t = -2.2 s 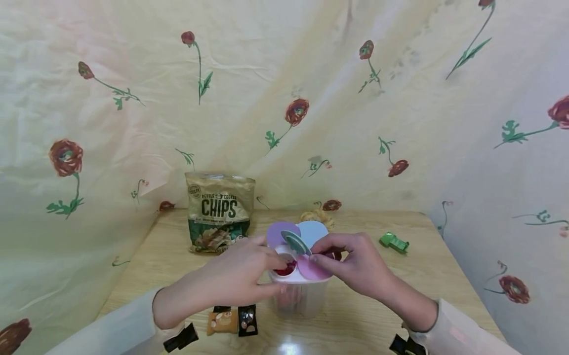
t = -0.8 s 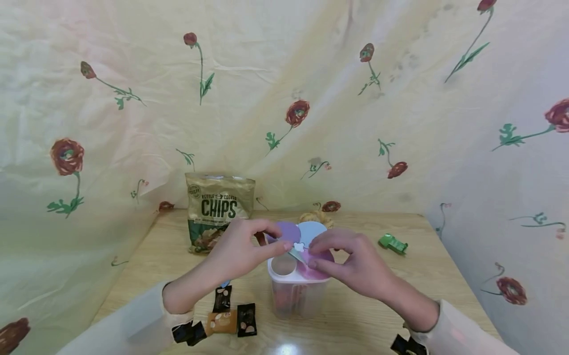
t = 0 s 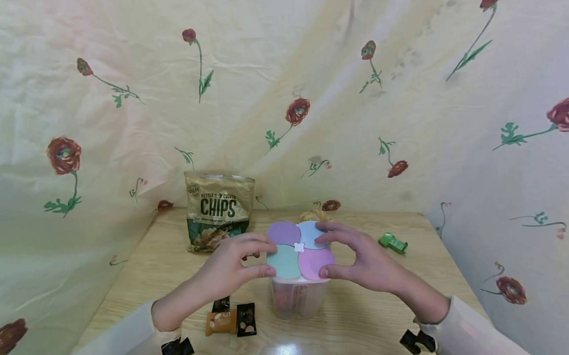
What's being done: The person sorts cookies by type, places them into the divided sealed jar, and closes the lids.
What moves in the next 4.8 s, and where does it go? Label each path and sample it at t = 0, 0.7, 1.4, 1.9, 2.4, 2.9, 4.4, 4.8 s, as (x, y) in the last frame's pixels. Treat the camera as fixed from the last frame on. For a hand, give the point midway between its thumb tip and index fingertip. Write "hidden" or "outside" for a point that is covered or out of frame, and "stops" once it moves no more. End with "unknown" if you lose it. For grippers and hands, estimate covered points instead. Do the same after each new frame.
left hand: (286, 262) (289, 271) (263, 227) (273, 223) (276, 230) (275, 232) (272, 266) (272, 273)
right hand: (328, 259) (327, 260) (347, 249) (349, 275) (344, 293) (343, 295) (356, 243) (351, 238)

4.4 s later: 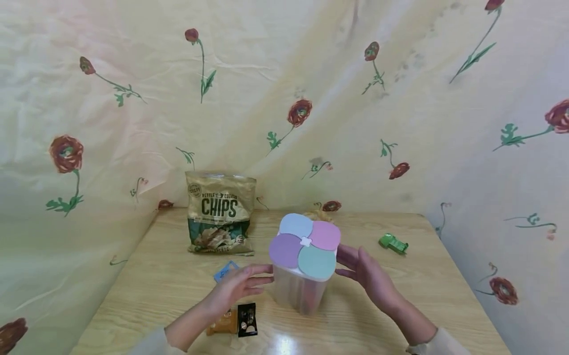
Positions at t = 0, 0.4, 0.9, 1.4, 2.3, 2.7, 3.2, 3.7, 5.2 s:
left hand: (271, 268) (271, 275) (276, 257) (285, 257) (286, 256) (286, 255) (276, 248) (286, 260) (297, 252)
right hand: (356, 246) (352, 241) (342, 264) (339, 266) (340, 253) (329, 258) (325, 263) stops

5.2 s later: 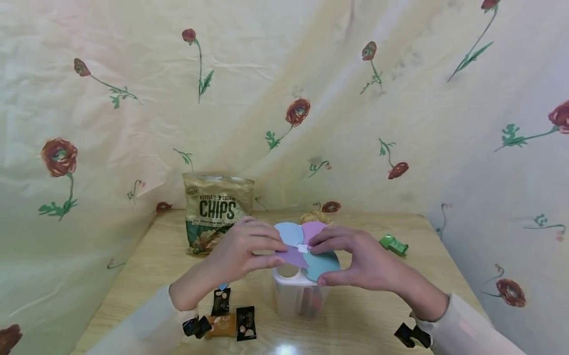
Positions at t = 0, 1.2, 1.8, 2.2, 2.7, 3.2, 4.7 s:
left hand: (295, 257) (306, 236) (304, 236) (274, 223) (242, 254) (237, 268) (234, 264)

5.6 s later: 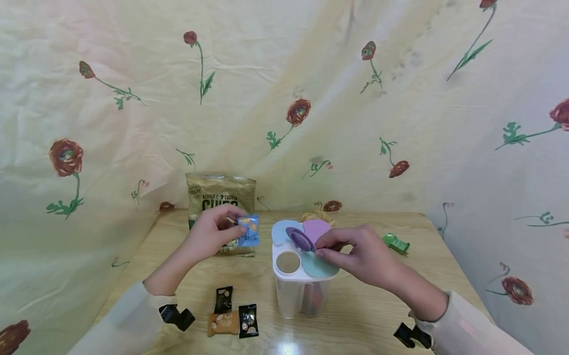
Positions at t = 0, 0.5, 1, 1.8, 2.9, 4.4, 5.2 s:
blue cookie packet: (248, 231) (274, 235) (286, 250) (289, 262) hidden hidden hidden
left hand: (255, 225) (274, 232) (287, 246) (300, 256) (289, 255) (235, 288) (236, 293)

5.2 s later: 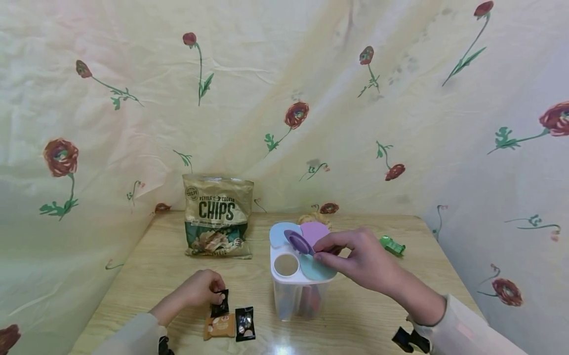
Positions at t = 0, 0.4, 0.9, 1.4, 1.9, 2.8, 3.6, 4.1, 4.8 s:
black cookie packet: (220, 303) (219, 302) (219, 294) (237, 262) (270, 244) (287, 258) (291, 265) (298, 266) hidden
left hand: (233, 296) (231, 295) (232, 286) (248, 252) (270, 238) (297, 258) (299, 263) (298, 275) (278, 249)

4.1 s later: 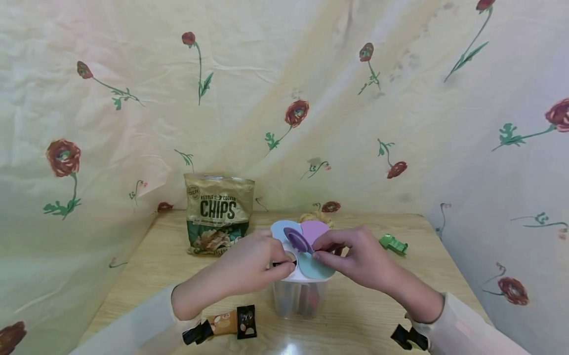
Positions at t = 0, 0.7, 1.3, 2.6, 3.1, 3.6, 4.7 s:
orange cookie packet: (223, 323) (223, 323) (223, 323) (222, 325) (220, 322) (217, 302) (251, 248)
left hand: (297, 274) (278, 247) (241, 289) (237, 321) (234, 319) (231, 297) (259, 241)

